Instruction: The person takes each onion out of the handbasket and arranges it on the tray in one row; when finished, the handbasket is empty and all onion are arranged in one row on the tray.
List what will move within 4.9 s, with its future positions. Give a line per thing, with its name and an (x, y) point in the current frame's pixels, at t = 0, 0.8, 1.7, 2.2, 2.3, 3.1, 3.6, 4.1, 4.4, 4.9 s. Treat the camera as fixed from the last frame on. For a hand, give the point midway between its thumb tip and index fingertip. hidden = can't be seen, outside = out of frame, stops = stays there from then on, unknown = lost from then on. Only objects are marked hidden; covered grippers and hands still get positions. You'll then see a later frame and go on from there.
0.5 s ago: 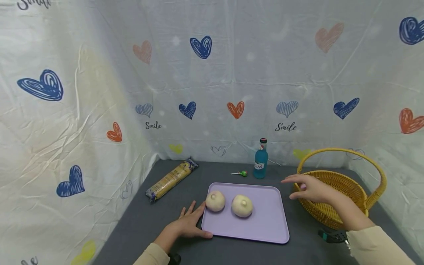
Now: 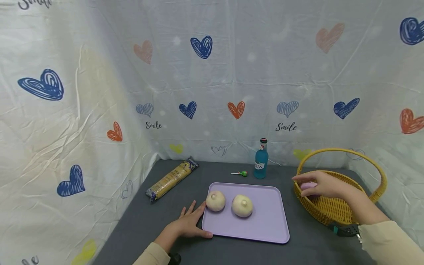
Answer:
purple onion: (309, 190) (309, 190) (311, 190) (311, 190) (311, 190) (311, 187) (313, 182) (311, 182) (306, 184) (300, 186)
right hand: (295, 187) (309, 187) (310, 188) (310, 189) (310, 189) (309, 186) (311, 182) (309, 182) (304, 184) (299, 185)

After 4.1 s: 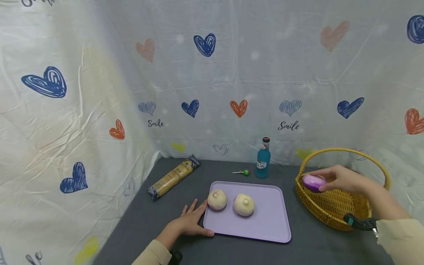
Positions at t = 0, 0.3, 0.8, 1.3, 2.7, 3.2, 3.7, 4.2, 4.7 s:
purple onion: (314, 183) (309, 184) (303, 186) (297, 186) (275, 196) (272, 202) (272, 206) stops
right hand: (312, 182) (307, 184) (302, 185) (296, 186) (273, 196) (271, 202) (269, 204) stops

